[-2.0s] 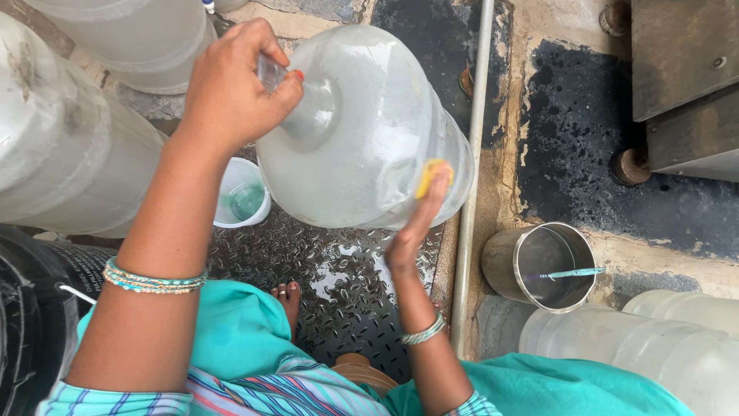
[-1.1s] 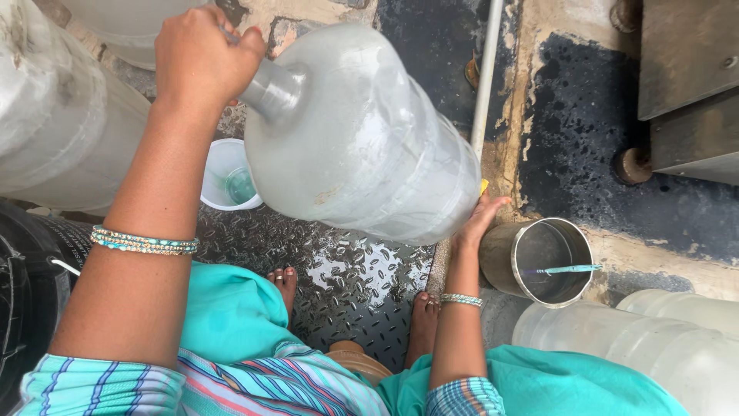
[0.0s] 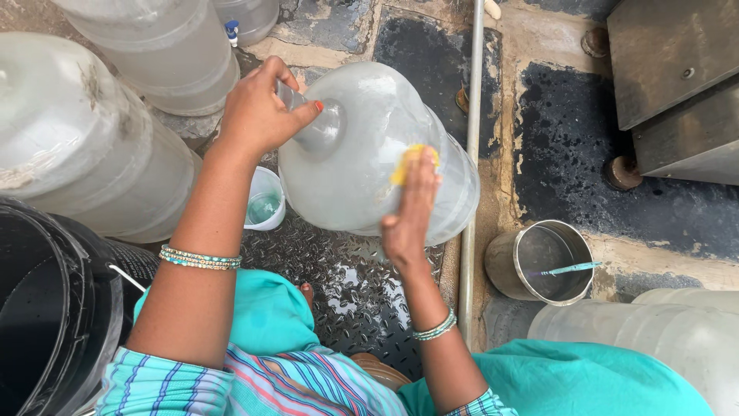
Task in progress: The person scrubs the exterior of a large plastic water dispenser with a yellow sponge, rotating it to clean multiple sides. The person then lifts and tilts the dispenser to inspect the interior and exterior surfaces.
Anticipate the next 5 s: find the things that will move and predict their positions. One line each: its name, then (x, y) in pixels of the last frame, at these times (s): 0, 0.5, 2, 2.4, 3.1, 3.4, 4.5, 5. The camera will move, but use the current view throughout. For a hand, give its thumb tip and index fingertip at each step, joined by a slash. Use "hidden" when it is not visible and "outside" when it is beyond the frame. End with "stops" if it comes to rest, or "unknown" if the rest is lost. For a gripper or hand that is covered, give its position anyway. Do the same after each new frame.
large clear plastic water dispenser bottle: (375, 153) (374, 143) (381, 134) (378, 131) (358, 145) (371, 138) (379, 140) (360, 155)
yellow sponge: (412, 163) (423, 156) (349, 204) (447, 173) (401, 87) (353, 130) (357, 175) (440, 191)
left hand: (315, 111)/(286, 86) (315, 101)/(283, 80) (315, 83)/(282, 67) (318, 83)/(288, 68) (314, 91)/(286, 75) (331, 88)/(305, 71) (345, 101)/(331, 80) (280, 71)/(261, 65)
right hand: (397, 217)/(421, 160) (403, 222)/(427, 163) (312, 262)/(345, 205) (434, 194)/(455, 179) (438, 99)/(399, 82) (325, 171)/(332, 143) (322, 227)/(344, 179) (473, 202)/(462, 199)

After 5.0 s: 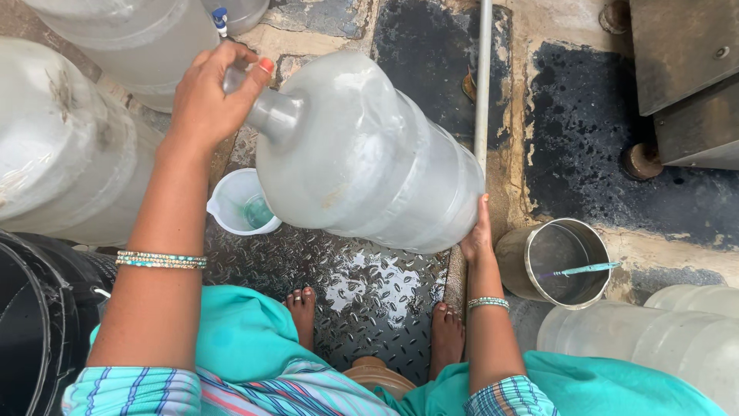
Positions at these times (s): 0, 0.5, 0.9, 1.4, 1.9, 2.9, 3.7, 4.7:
large clear plastic water dispenser bottle: (364, 156) (394, 173) (369, 163) (377, 154) (375, 151) (379, 155) (388, 154) (374, 205)
yellow sponge: (449, 190) (509, 196) (469, 203) hidden hidden (544, 182) hidden (453, 182)
left hand: (272, 75)/(252, 69) (291, 88)/(260, 92) (448, 151)/(438, 129) (449, 142)/(441, 123) (447, 140)/(441, 122) (450, 142)/(444, 124) (457, 141)/(449, 124) (374, 156)/(362, 142)
right hand: (484, 197)/(472, 193) (481, 194)/(495, 195) (435, 215)/(477, 199) (474, 172)/(434, 177) (484, 180)/(451, 182) (546, 183)/(545, 176) (498, 142)/(461, 148) (434, 192)/(460, 173)

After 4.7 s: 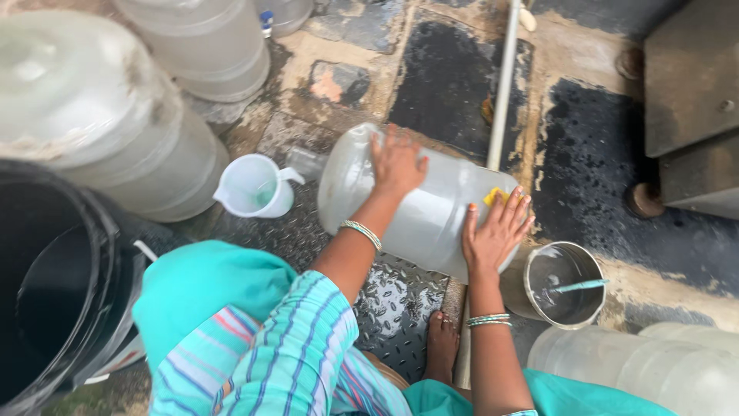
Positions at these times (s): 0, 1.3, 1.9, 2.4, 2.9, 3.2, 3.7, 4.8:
large clear plastic water dispenser bottle: (416, 206) (447, 209) (445, 208) (445, 206) (449, 193) (444, 204) stops
yellow sponge: (495, 198) (422, 186) (437, 164) (385, 205) (550, 252) (544, 244) (506, 223) (386, 197)
left hand: (424, 161)/(415, 147) (383, 150)/(367, 132) (382, 150)/(367, 134) (382, 146)/(367, 130) (365, 157)/(353, 141) (383, 157)/(353, 141) (386, 153)/(356, 137) (391, 149)/(360, 134)
right hand: (476, 204)/(504, 191) (392, 209)/(423, 181) (410, 185)/(431, 156) (349, 232)/(370, 201) (518, 239)/(541, 247) (501, 226)/(551, 238) (469, 222)/(511, 214) (359, 228)/(379, 195)

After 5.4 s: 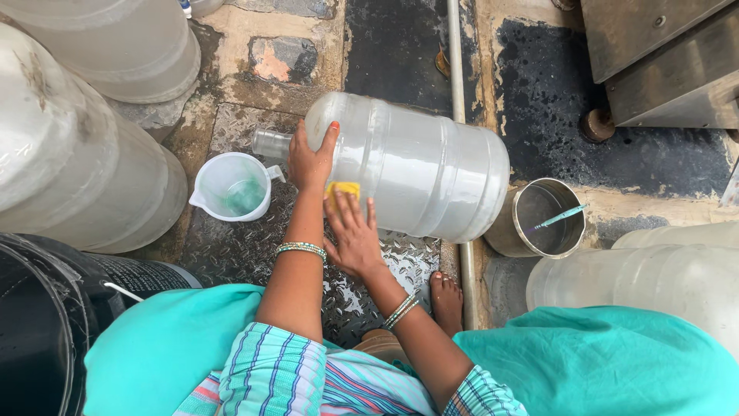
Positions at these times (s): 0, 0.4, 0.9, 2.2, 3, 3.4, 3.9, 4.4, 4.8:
large clear plastic water dispenser bottle: (404, 168) (397, 166) (399, 165) (449, 90) (416, 150) outside (444, 134) outside (436, 165)
yellow sponge: (343, 192) (488, 153) hidden (515, 259) stops
left hand: (338, 127)/(299, 119) (336, 132)/(312, 111) (312, 137)/(295, 122) (261, 20)/(246, 12) (250, 70)/(227, 73) outside (250, 86)/(248, 95) outside (257, 98)/(263, 122)
right hand: (323, 236)/(329, 195) (451, 154)/(470, 140) (307, 83)/(315, 96) (608, 114)/(581, 107) (534, 131)/(523, 153) outside (574, 87)/(575, 104) (737, 161)/outside (546, 119)/(558, 145)

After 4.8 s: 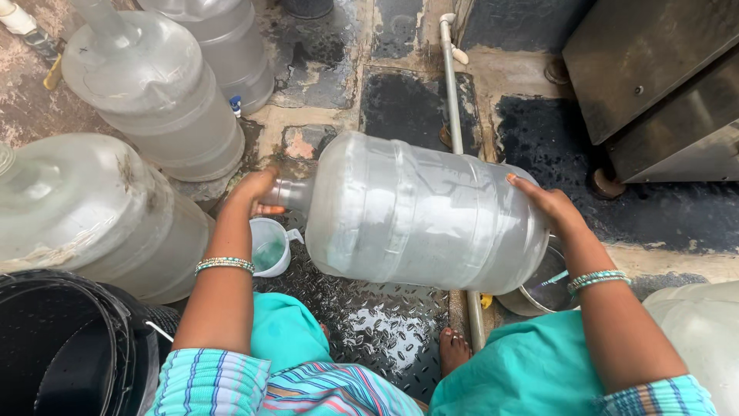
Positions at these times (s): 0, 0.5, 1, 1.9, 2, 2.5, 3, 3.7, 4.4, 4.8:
large clear plastic water dispenser bottle: (421, 214) (425, 100) (406, 178) (409, 186) (428, 130) (453, 126) (439, 127) (417, 188) (435, 130) (416, 155)
left hand: (278, 166)/(283, 183) (133, 73)/(154, 89) (252, 129)/(254, 139) (263, 137)/(260, 143) (210, 102)/(206, 107) (211, 90)/(224, 102) (175, 70)/(179, 64) (276, 129)/(271, 147) (228, 113)/(245, 131) (249, 143)/(261, 154)
right hand: (514, 174)/(535, 194) (575, 192)/(659, 124) (515, 164)/(520, 182) (515, 177)/(527, 195) (560, 155)/(576, 143) (570, 170)/(610, 128) (622, 151)/(640, 137) (519, 170)/(527, 187) (538, 171)/(589, 132) (522, 155)/(546, 149)

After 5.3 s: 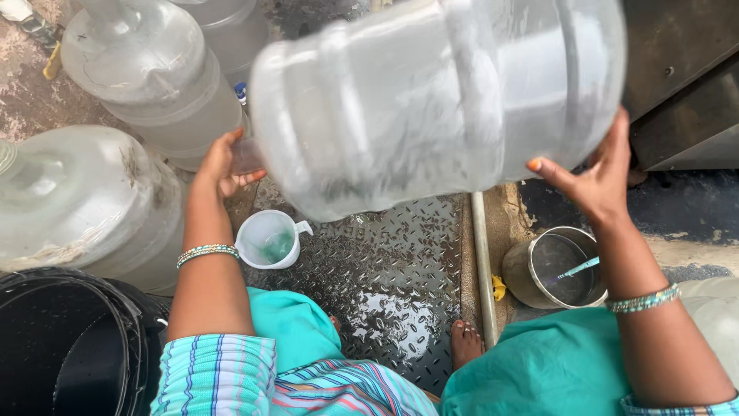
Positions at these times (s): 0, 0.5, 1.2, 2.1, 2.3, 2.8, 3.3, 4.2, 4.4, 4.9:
large clear plastic water dispenser bottle: (436, 102) (462, 75) (420, 212) (421, 190) (419, 187) (467, 95) (431, 165) (417, 203) (450, 100) (454, 94)
left hand: (239, 127)/(258, 139) (198, 75)/(208, 68) (275, 152)/(277, 179) (267, 152)/(274, 180) (262, 134)/(268, 156) (204, 92)/(224, 94) (262, 123)/(269, 141) (266, 144)/(275, 161) (215, 92)/(234, 97) (214, 102)/(241, 109)
right hand: (534, 168)/(595, 107) (590, 134)/(634, 95) (511, 178)/(521, 192) (516, 178)/(533, 187) (521, 165)/(531, 190) (578, 189)/(659, 126) (542, 158)/(559, 171) (511, 171)/(522, 189) (579, 134)/(616, 112) (557, 154)/(632, 101)

